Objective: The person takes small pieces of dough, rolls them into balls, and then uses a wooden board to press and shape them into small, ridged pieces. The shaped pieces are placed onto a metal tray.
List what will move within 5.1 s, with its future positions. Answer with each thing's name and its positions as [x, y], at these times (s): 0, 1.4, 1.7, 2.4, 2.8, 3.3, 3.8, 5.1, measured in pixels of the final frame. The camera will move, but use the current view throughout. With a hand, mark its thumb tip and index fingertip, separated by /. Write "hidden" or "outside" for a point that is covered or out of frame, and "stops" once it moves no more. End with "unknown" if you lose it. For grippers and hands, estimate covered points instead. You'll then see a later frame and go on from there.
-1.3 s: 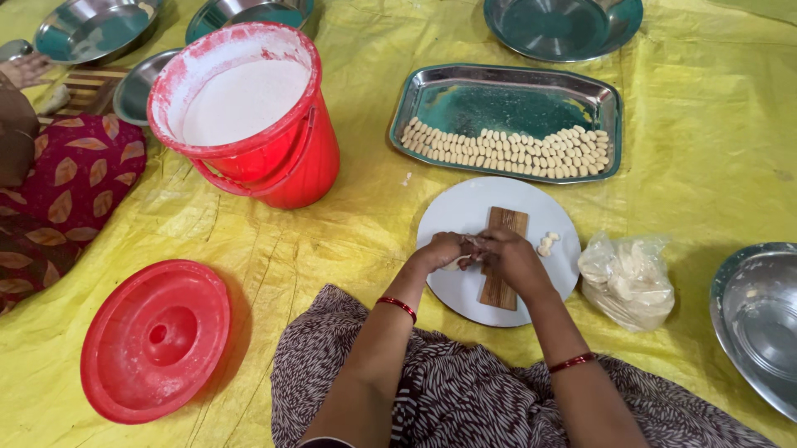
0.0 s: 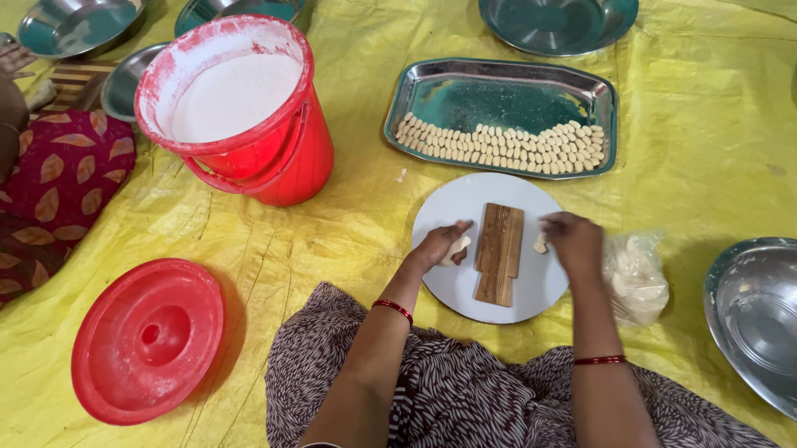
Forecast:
large dough piece: [456, 249] [456, 257] [456, 252] [441, 232] [558, 234] [551, 198] [582, 248] [491, 239]
left hand: [465, 216]/[481, 225] [478, 244]/[475, 252] [476, 235]/[474, 247] [435, 196]/[442, 205] [575, 234]/[584, 209] [588, 210]/[521, 149] [616, 313]/[579, 227] [579, 220]/[518, 166]
right hand: [547, 227]/[541, 219] [476, 252]/[482, 251] [564, 210]/[552, 216] [518, 217]/[520, 214] [522, 213]/[536, 174] [607, 218]/[550, 165] [647, 204]/[594, 160] [626, 227]/[575, 164]

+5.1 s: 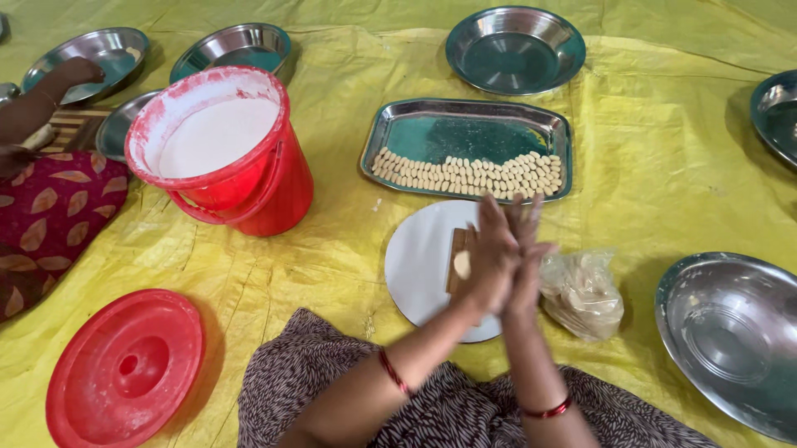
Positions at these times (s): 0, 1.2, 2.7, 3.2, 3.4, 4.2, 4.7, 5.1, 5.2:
large dough piece: [463, 264] [530, 273] [472, 240] [434, 267] [444, 270] [414, 293] [430, 277] [432, 281] [439, 280]
left hand: [540, 243]/[486, 196] [537, 291]/[521, 242] [472, 218]/[474, 221] [447, 273]/[446, 268] [450, 275]/[453, 273] [447, 274]/[437, 284] [438, 249]/[450, 274] [443, 256]/[451, 274] [446, 260]/[452, 269]
right hand: [585, 249]/[536, 193] [590, 228]/[548, 195] [467, 252]/[475, 217] [451, 275]/[452, 267] [461, 276]/[456, 267] [469, 277]/[466, 280] [523, 256]/[524, 253] [537, 257]/[522, 253] [522, 258]/[509, 250]

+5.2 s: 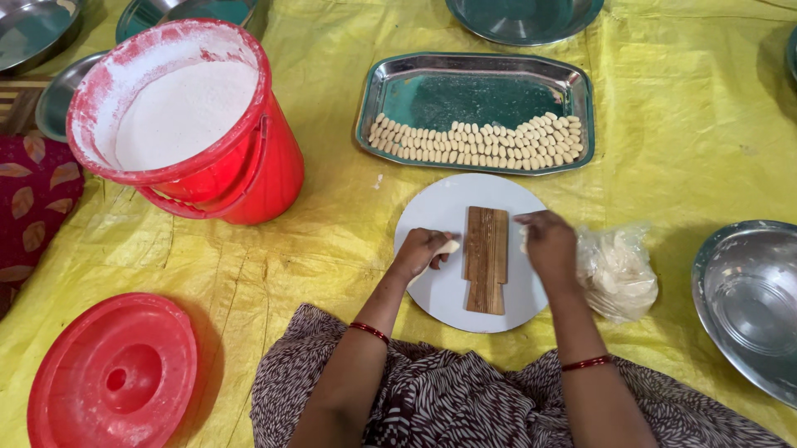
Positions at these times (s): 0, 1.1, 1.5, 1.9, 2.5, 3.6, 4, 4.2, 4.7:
large dough piece: [441, 251] [415, 276] [417, 268] [418, 267] [419, 269] [434, 247] [428, 250] [424, 252] [412, 258]
ridged wooden board: [486, 259] [486, 259] [486, 259] [486, 259] [486, 259] [486, 259] [482, 259] [469, 250] [478, 263]
left hand: [448, 231]/[454, 239] [457, 252]/[453, 261] [440, 228]/[441, 243] [440, 227]/[442, 242] [438, 223]/[447, 209] [450, 243]/[447, 250] [426, 212]/[419, 181] [434, 204]/[426, 182] [463, 207]/[512, 215]
right hand: [530, 225]/[516, 218] [468, 261]/[465, 257] [532, 226]/[524, 223] [540, 231]/[543, 225] [448, 264]/[444, 250] [462, 251]/[463, 258] [467, 266]/[497, 241] [466, 251]/[484, 240] [460, 229]/[473, 195]

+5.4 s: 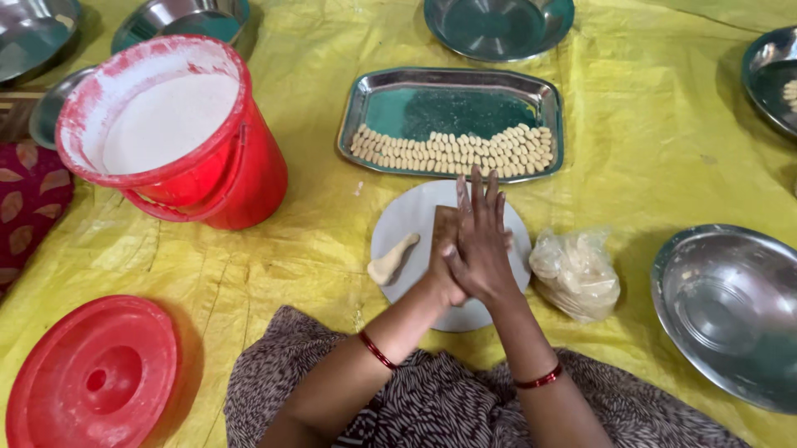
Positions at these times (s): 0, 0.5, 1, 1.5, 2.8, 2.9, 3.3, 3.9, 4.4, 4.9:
small dough piece: hidden hidden hidden [440, 257] [473, 250] [475, 249] [479, 245] [484, 150] [455, 160] [452, 163]
left hand: [430, 203]/[473, 190] [429, 207]/[482, 195] [438, 204]/[489, 226] [412, 188]/[473, 185] [465, 299]/[459, 247] [464, 293]/[462, 254] [471, 316]/[461, 256] [459, 307]/[462, 266] [464, 307]/[463, 271] [467, 305]/[465, 269]
right hand: [426, 242]/[449, 181] [428, 265]/[441, 196] [411, 278]/[417, 205] [456, 246]/[453, 227] [474, 254]/[481, 242] [475, 248]/[485, 233] [482, 245]/[490, 237] [478, 152]/[489, 149] [452, 154]/[457, 145] [448, 153]/[452, 149]

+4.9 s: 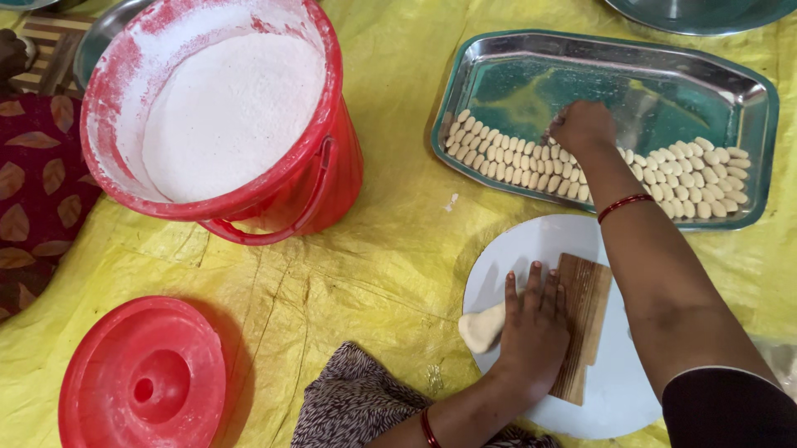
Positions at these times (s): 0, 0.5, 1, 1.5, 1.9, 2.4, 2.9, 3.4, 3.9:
small dough piece: hidden hidden [646, 255] hidden hidden hidden hidden [558, 296] hidden
left hand: [551, 329]/[556, 285] [562, 326]/[562, 263] [585, 284]/[578, 243] [572, 216]/[602, 209] [555, 225]/[584, 188] [519, 217]/[568, 191] [548, 214]/[608, 248] [546, 209]/[637, 230] [556, 228]/[626, 220]
right hand: [549, 127]/[555, 122] [642, 261]/[647, 253] [639, 258]/[653, 252] [566, 306]/[557, 222] [552, 318]/[564, 212] [511, 319]/[518, 218] [531, 324]/[542, 219] [653, 309]/[595, 259] [539, 297]/[562, 227]

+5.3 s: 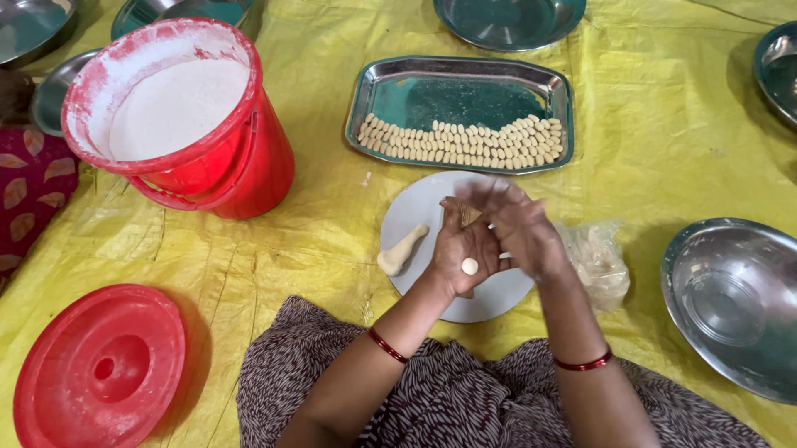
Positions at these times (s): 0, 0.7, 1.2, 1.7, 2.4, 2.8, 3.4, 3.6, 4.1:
small dough piece: [470, 266] [488, 223] [470, 240] [482, 231] [449, 151] [449, 157] hidden hidden hidden
left hand: [441, 202]/[510, 204] [457, 249]/[453, 233] [459, 286]/[456, 239] [461, 300]/[466, 248] [470, 308]/[467, 272] [477, 318]/[472, 285] [478, 302]/[471, 263] [465, 282]/[463, 241] [459, 247]/[455, 220]
right hand: [532, 206]/[476, 188] [486, 225]/[490, 217] [474, 243]/[477, 232] [481, 217]/[486, 215] [439, 145]/[448, 141] [444, 149]/[453, 146] [544, 213]/[535, 189] [645, 329]/[643, 294] outside

